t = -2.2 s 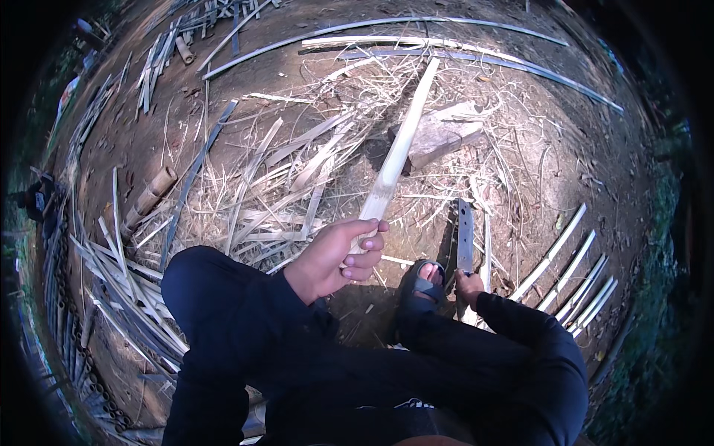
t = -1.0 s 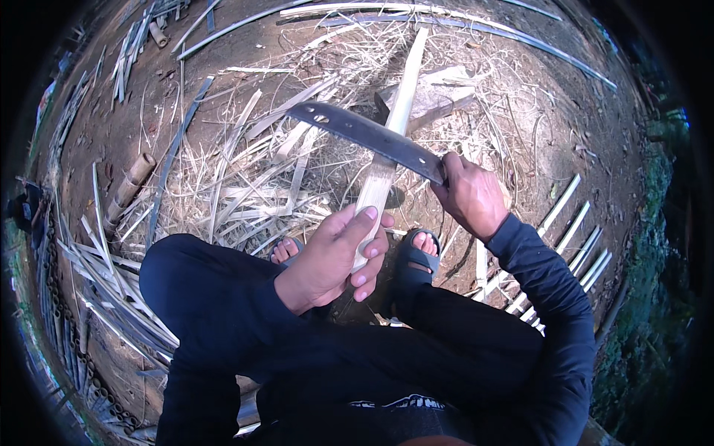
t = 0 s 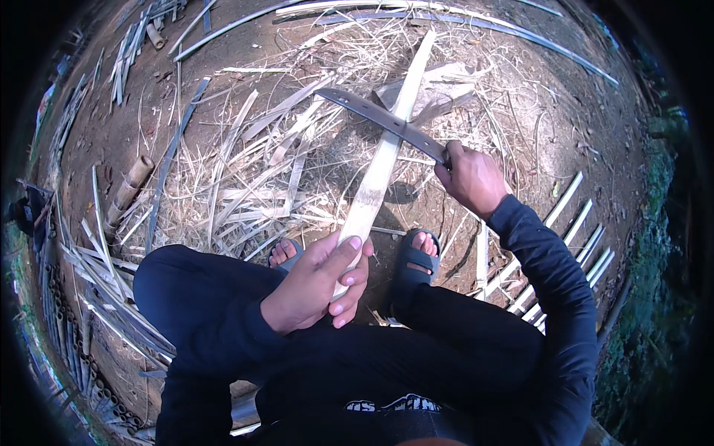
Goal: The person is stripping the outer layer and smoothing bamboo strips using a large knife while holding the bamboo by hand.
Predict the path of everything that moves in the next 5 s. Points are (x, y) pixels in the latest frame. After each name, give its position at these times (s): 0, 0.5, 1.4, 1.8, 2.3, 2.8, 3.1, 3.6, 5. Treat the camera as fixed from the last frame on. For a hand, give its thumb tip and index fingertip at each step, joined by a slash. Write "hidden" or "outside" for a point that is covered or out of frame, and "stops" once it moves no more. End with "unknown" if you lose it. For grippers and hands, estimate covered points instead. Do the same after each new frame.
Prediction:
large knife with holed blade: (402, 128) (359, 198) (383, 165) (380, 178) (437, 111) (406, 115) (348, 259) (370, 193) (345, 183)
pale flat bamboo strip: (383, 163) (375, 162) (368, 192) (365, 207) (374, 183) (379, 175) (381, 180) (386, 171) (362, 170)
left hand: (359, 236)/(371, 254) (327, 268)/(339, 286) (325, 291)/(329, 319) (307, 321)/(307, 348) (306, 331)/(304, 356) (320, 321)/(319, 344) (345, 307)/(346, 328) (356, 305)/(359, 324) (315, 337)/(311, 361)
right hand: (440, 167)/(453, 160) (414, 199)/(419, 185) (423, 188)/(435, 172) (427, 193)/(436, 176) (462, 138)/(471, 137) (432, 146)/(444, 144) (400, 262)/(406, 240) (417, 211)/(428, 194) (395, 197)/(404, 187)

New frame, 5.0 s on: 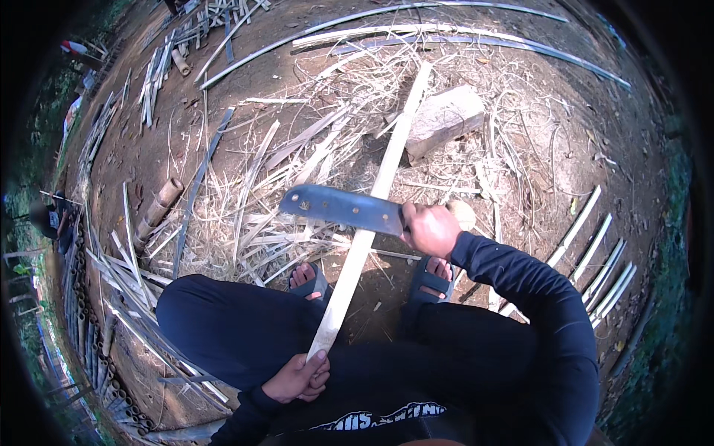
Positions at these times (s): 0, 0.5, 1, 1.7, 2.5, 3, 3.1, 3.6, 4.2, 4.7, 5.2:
large knife with holed blade: (360, 211) (370, 232) (427, 193) (421, 92) outside outside (549, 21) (507, 75) (497, 97) (515, 65) (533, 63)
pale flat bamboo strip: (375, 198) (382, 209) (403, 205) (347, 203) hidden hidden hidden outside outside (459, 8) (448, 5)
left hand: (325, 351)/(319, 373) (319, 356)/(313, 379) (342, 305)/(348, 333) (281, 274)/(281, 299) unknown
right hand: (407, 224)/(416, 214) (414, 248)/(423, 225) (453, 231)/(464, 219) (414, 191)/(435, 156) (229, 29)/outside (557, 55)/(534, 81) (537, 84)/(526, 102) (519, 124)/(508, 154) (508, 122)/(505, 144) (522, 114)/(511, 129) (530, 117)/(520, 124)

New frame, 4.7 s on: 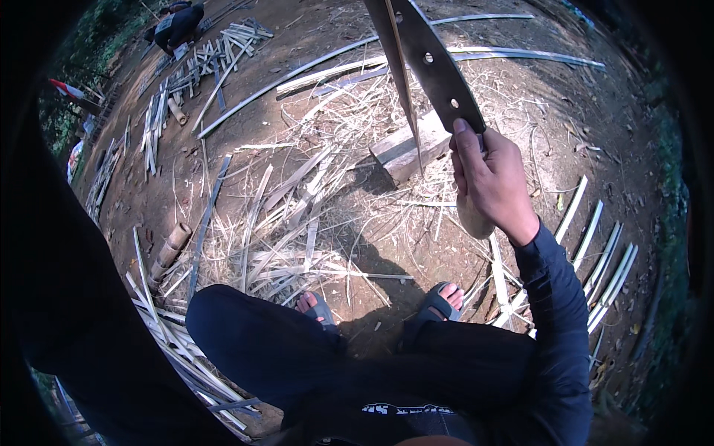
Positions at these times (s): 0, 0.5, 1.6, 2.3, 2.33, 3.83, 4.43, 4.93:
large knife with holed blade: (444, 85) (458, 78) (443, 100) (441, 129) (445, 124) (422, 122) (439, 148) (436, 148)
pale flat bamboo strip: (390, 45) (381, 44) (388, 40) (379, 43) (395, 44) (314, 23) (286, 101) (263, 205)
left hand: (497, 324)/(478, 317) (494, 317)/(476, 313) (493, 308)/(476, 307) (493, 300)/(475, 301) (494, 300)/(476, 301) (470, 270)/(454, 279) (183, 234)/(213, 257) unknown
right hand: (456, 129)/(455, 144) (461, 130)/(459, 137) (455, 132)/(461, 154) (454, 152)/(460, 163) (452, 152)/(459, 164) (440, 153)/(447, 163) (453, 173)/(460, 183) (444, 175)/(451, 184)

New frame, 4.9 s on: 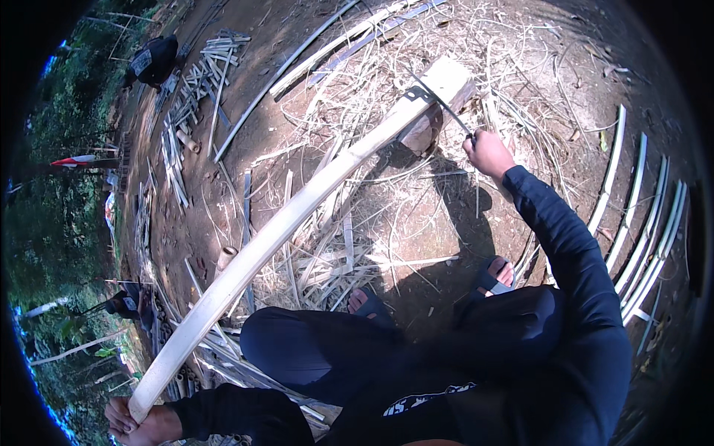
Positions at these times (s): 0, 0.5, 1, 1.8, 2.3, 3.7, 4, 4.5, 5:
large knife with holed blade: (448, 109) (453, 116) (432, 104) (421, 53) (435, 44) (389, 252) (386, 249) (396, 216) (393, 232)
pale flat bamboo strip: (284, 223) (308, 270) (304, 334) (323, 281) (386, 271) (379, 200) (390, 196) (389, 197) (387, 207)
left hand: (108, 428)/(125, 432) (189, 440)/(179, 420) (231, 445)/(230, 425) (270, 426)/(258, 402) (341, 425)/(334, 404) (398, 271)/(410, 273) (405, 268)/(416, 270) (402, 276)/(411, 282) (395, 289)/(405, 294)
right hand: (466, 139)/(476, 145) (446, 132)/(459, 150) (404, 108)/(413, 114) (411, 19)/(408, 30) (416, 7)/(416, 18) (444, 258)/(443, 238) (440, 250)/(441, 230) (447, 232)/(450, 211) (439, 229)/(443, 209)

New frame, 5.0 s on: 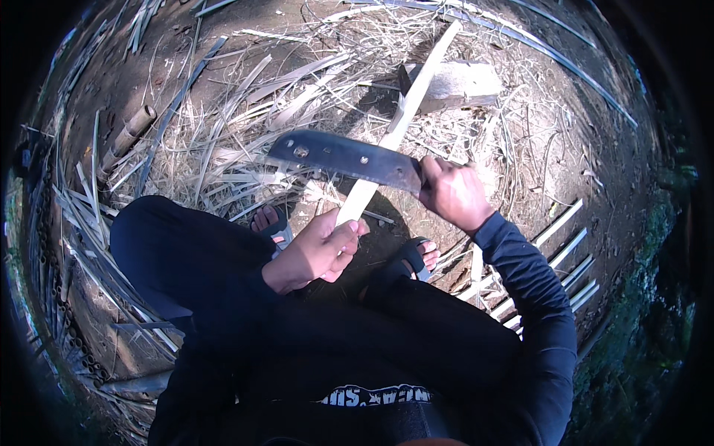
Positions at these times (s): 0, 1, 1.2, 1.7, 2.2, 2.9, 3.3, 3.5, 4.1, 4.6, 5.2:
large knife with holed blade: (366, 162) (350, 184) (399, 117) (358, 179) (439, 107) (370, 155) (365, 151) (460, 91) (367, 172) (379, 211) (398, 186)
pale flat bamboo strip: (396, 130) (386, 138) (372, 145) (386, 153) (373, 170) (352, 182) (346, 179) (353, 170) (401, 133) (416, 156) (424, 141)
left hand: (356, 217)/(360, 229) (323, 253)/(323, 268) (314, 261)/(312, 276) (307, 281)/(304, 294) (287, 305)/(285, 317) (280, 325)/(276, 335) (265, 333)/(265, 342) (259, 339)/(261, 347) (364, 205)/(375, 222) (385, 208)/(381, 232) (394, 213)/(403, 223)
right hand: (415, 183)/(430, 167) (412, 178)/(425, 164) (428, 160)/(442, 149) (420, 175)/(430, 165) (457, 141)/(468, 137) (427, 156)/(437, 146) (415, 164)/(428, 150) (474, 124)/(485, 123) (407, 214)/(427, 198) (418, 250)/(435, 231) (445, 220)/(452, 204)

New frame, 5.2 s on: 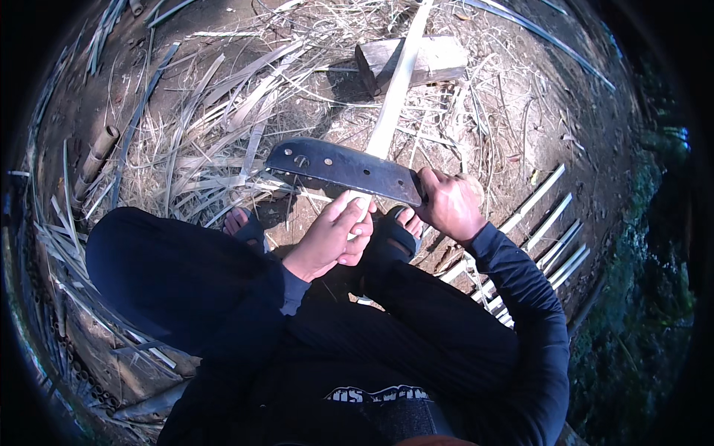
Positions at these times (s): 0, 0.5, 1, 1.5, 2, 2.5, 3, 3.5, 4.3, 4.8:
large knife with holed blade: (366, 173) (345, 198) (335, 176) (394, 119) (353, 150) (393, 111) (374, 101) (403, 95) (364, 133) (308, 202)
pale flat bamboo strip: (387, 123) (384, 135) (362, 144) (359, 165) (351, 174) (337, 183) (321, 178) (311, 196) (327, 173) (319, 165)
left hand: (362, 203)/(373, 212) (360, 215)/(370, 222) (341, 225)/(353, 236) (323, 254)/(332, 268) (299, 287)/(308, 301) (266, 326)/(272, 339) (255, 337)/(257, 351) (245, 351)/(247, 365) (261, 331)/(270, 338) (245, 331)/(259, 346)
right hand: (420, 203)/(426, 186) (405, 204)/(413, 187) (396, 199)/(409, 180) (423, 157)/(437, 149) (413, 165)/(421, 151) (421, 147)/(430, 139) (414, 140)/(425, 132) (425, 132)/(436, 125) (400, 172)/(414, 160) (363, 221)/(374, 195)

